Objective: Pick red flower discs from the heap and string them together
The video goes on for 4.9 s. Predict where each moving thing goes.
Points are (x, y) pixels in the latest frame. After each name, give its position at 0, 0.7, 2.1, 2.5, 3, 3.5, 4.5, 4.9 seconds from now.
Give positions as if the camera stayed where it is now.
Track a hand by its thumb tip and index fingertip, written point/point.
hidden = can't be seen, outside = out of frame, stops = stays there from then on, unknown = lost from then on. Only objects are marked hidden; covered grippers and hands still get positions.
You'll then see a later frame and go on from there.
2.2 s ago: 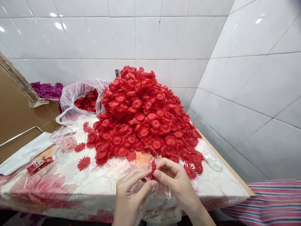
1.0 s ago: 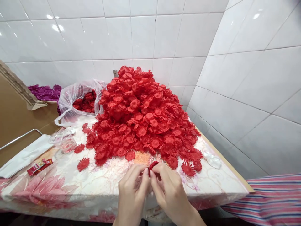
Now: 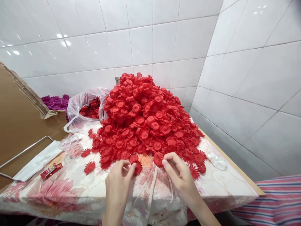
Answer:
red flower disc stack: (159, 159) (157, 170) (159, 175) (136, 167) (139, 165) (154, 175) (156, 184) (153, 186)
left hand: (133, 162)/(131, 167) (153, 172)/(151, 165) (156, 176)/(155, 172) (116, 152)/(111, 149) (137, 173)/(137, 166) (153, 181)/(151, 175) (157, 190)/(154, 187) (152, 183)/(151, 189)
right hand: (163, 160)/(163, 166) (156, 169)/(159, 184) (156, 170)/(163, 186) (150, 167)/(151, 172) (140, 170)/(140, 175) (155, 176)/(155, 181) (157, 186)/(158, 190) (151, 190)/(156, 194)

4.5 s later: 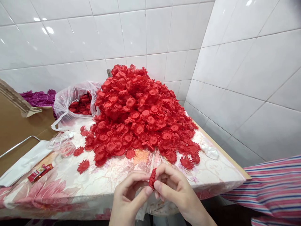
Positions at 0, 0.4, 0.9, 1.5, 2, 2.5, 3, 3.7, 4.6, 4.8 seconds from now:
red flower disc stack: (152, 178) (149, 181) (141, 166) (143, 161) (149, 163) (151, 173) (154, 173) (150, 166) (151, 173) (149, 171)
left hand: (153, 185)/(151, 181) (148, 177)/(147, 184) (122, 161)/(126, 164) (123, 161)/(124, 160) (137, 169)/(136, 164) (146, 170)/(151, 166) (146, 172)/(150, 177) (105, 163)/(104, 164) (149, 172)/(152, 168) (146, 170)/(150, 169)
right hand: (153, 181)/(155, 184) (148, 185)/(153, 187) (145, 171)/(149, 175) (145, 164)/(144, 164) (145, 162)/(159, 178) (145, 164)/(154, 183) (142, 169)/(160, 183) (149, 163)/(149, 176) (150, 163)/(150, 184) (149, 167)/(152, 186)

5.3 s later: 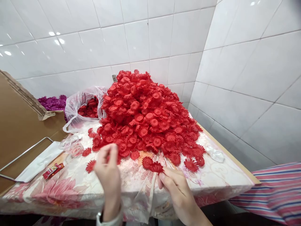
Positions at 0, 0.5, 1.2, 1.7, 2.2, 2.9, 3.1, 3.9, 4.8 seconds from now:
red flower disc stack: (156, 168) (153, 163) (157, 173) (161, 180) (149, 165) hidden hidden hidden hidden
red flower disc: (147, 163) (147, 163) (147, 163) (147, 163) (147, 163) (147, 163) (146, 163) (161, 179) (166, 196)
left hand: (116, 147)/(116, 147) (146, 160)/(148, 156) (149, 175)/(153, 174) (155, 182)/(161, 177) (139, 162)/(141, 166) (105, 144)/(106, 145) (109, 145)/(108, 145) (158, 178)/(160, 186) (162, 191)/(164, 194)
right hand: (159, 170)/(162, 190) (155, 165)/(153, 181) (154, 169)/(166, 188) (157, 178)/(165, 200) (154, 167)/(158, 188) (166, 135)/(176, 140) (149, 165)/(153, 164) (161, 179)/(162, 186) (159, 189)/(169, 207)

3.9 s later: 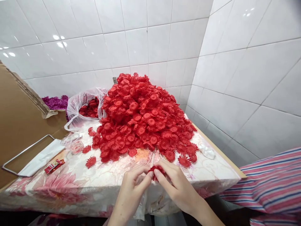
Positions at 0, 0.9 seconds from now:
red flower disc: (156, 171) (159, 185)
left hand: (152, 170)/(155, 178) (156, 182)/(158, 184)
right hand: (155, 171)/(156, 178) (153, 179)/(161, 196)

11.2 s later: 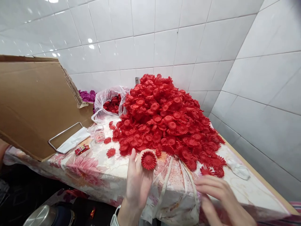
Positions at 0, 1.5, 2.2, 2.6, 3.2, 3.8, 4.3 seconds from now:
red flower disc stack: (149, 161) (169, 171) (169, 167) (173, 166) (165, 160) (165, 163) (167, 166)
red flower disc: hidden hidden hidden (166, 169) (136, 161) stops
left hand: (137, 149)/(144, 147) (176, 176)/(172, 164) (168, 168)/(170, 177) (159, 165)/(163, 170) (135, 162)/(130, 167) (165, 169)/(161, 160) (168, 169)/(167, 161)
right hand: (196, 190)/(188, 190) (174, 175)/(173, 180) (171, 170)/(167, 177) (179, 154)/(178, 166) (168, 161)/(169, 172) (168, 168)/(167, 171) (168, 166)/(168, 168)

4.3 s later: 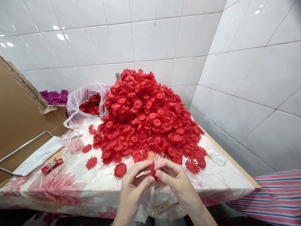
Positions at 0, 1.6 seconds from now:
right hand: (154, 171)/(154, 173) (163, 184)/(153, 206)

